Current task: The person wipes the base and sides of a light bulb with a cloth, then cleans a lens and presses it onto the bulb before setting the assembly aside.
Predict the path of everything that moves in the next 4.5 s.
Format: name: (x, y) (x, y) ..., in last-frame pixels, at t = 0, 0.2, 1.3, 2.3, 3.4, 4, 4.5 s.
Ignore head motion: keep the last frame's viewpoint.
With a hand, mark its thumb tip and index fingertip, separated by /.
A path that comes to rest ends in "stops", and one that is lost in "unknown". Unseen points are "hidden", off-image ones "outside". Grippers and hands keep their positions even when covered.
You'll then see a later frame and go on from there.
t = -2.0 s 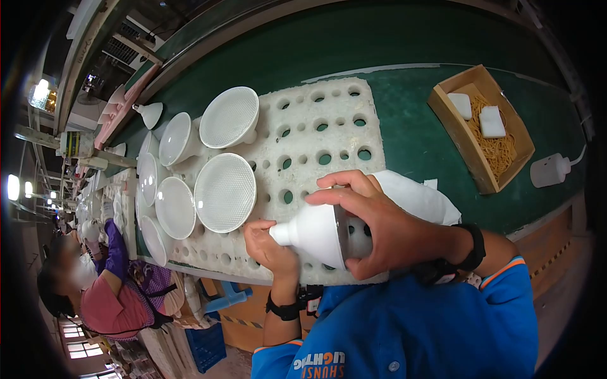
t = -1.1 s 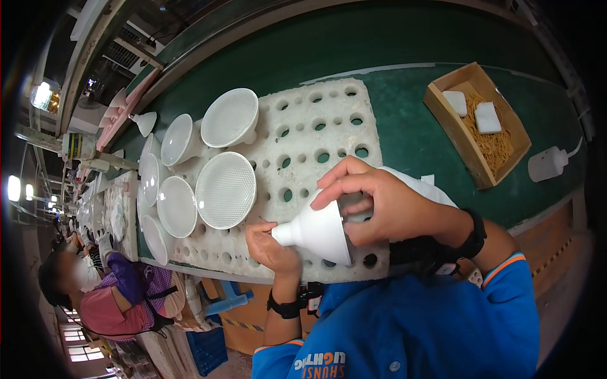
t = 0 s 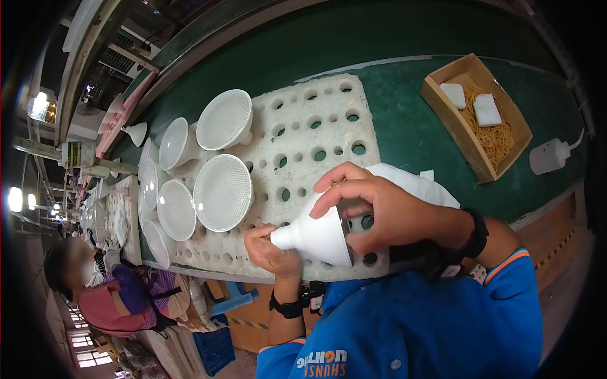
white light bulb with clear lens: (318, 234) (319, 234) (316, 233) (317, 234) (309, 223) stops
white cloth: (420, 189) (420, 189) (420, 189) (420, 189) (420, 189) (420, 189) (402, 204)
left hand: (258, 239)/(270, 229) (258, 240)/(269, 229) (256, 236)/(269, 226) (256, 237)/(269, 227) (252, 220)/(271, 219) (252, 225)/(270, 222) (254, 220)/(271, 220)
right hand: (349, 241)/(318, 223) (350, 225)/(321, 222) (350, 242)/(313, 210) (345, 222)/(316, 209) (344, 248)/(305, 184) (337, 205)/(310, 182) (408, 195)/(387, 178)

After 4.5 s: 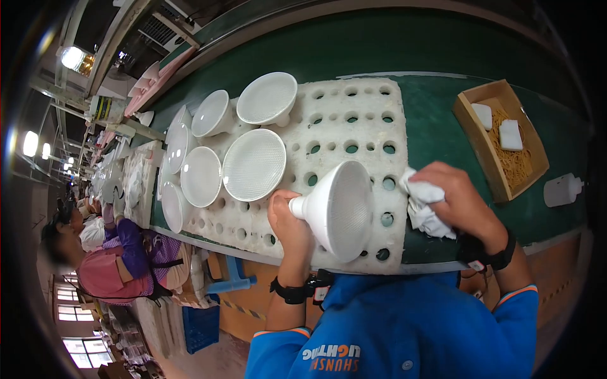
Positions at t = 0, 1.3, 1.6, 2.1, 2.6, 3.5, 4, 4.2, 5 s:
white light bulb with clear lens: (335, 209) (342, 194) (340, 195) (340, 197) (341, 197) (341, 199) (343, 199) (343, 200) (345, 211)
white cloth: (425, 204) (445, 189) (450, 178) stops
right hand: (430, 198)/(414, 178) (424, 217)/(415, 211) (367, 222)/(364, 186) (374, 217)/(368, 182) (384, 230)/(372, 221) (368, 221)/(341, 171) (371, 217)/(343, 175) (368, 188)/(347, 180) (371, 171)/(353, 172)

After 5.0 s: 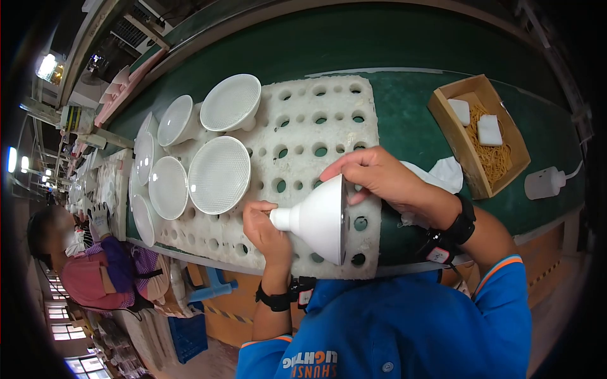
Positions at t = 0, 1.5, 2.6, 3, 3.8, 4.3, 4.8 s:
left hand: (252, 209)/(273, 208) (247, 214)/(263, 211) (247, 218)/(265, 211) (248, 218)/(266, 211) (246, 217)/(265, 211) (251, 220)/(263, 212) (247, 217)/(258, 210)
right hand: (341, 177)/(323, 178) (345, 245)/(308, 161) (340, 240)/(308, 187) (343, 228)/(311, 189) (340, 224)/(307, 179) (344, 210)/(308, 179) (346, 247)/(314, 164)

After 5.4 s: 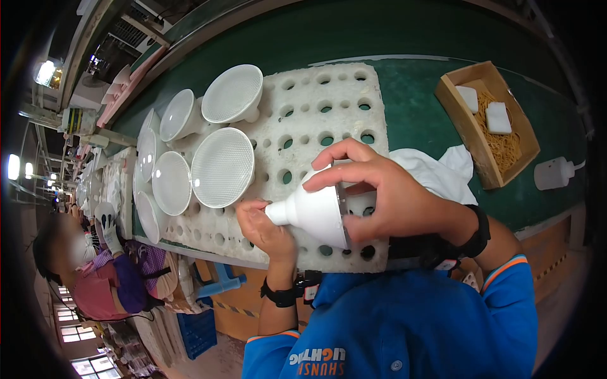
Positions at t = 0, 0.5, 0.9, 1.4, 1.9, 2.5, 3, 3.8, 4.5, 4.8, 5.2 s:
white light bulb with clear lens: (313, 209) (315, 212) (317, 215) (317, 208) (314, 210) (314, 210) (316, 213) (312, 216) (315, 201) (336, 210) (289, 188)
white cloth: (436, 176) (436, 176) (436, 176) (436, 176) (436, 176) (436, 176) (436, 176) (436, 176) (423, 186) (434, 155) (365, 292)
left hand: (250, 209)/(264, 205) (250, 213)/(264, 205) (251, 217)/(262, 206) (250, 198)/(267, 200) (248, 204)/(267, 203) (248, 205)/(267, 201) (248, 206)/(265, 201) (251, 214)/(260, 210) (249, 197)/(262, 205) (257, 195)/(270, 203) (213, 187)/(227, 191)
right hand: (350, 227)/(312, 188) (353, 233)/(311, 175) (356, 230)/(317, 175) (361, 234)/(321, 182) (355, 239)/(316, 192) (352, 228)/(320, 203) (351, 226)/(316, 182) (347, 207)/(312, 176) (432, 206)/(409, 182) (422, 153)/(406, 112) (384, 294)/(365, 303)

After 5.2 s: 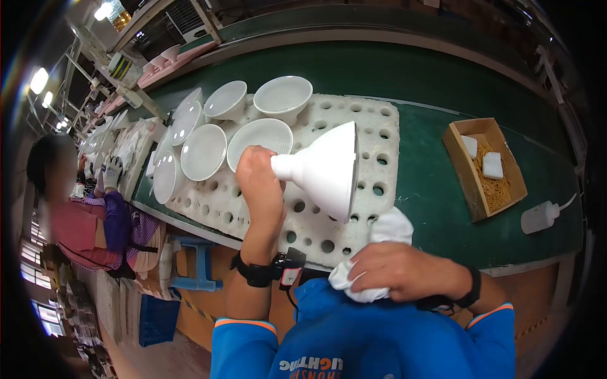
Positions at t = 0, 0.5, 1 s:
white light bulb with clear lens: (322, 170) (323, 180) (309, 178)
white cloth: (373, 258) (379, 253) (365, 271)
left hand: (262, 151)/(271, 159) (254, 156)/(265, 162) (240, 163)/(256, 171)
right hand: (380, 284)/(364, 286) (369, 287)/(362, 283) (351, 288)/(341, 282)

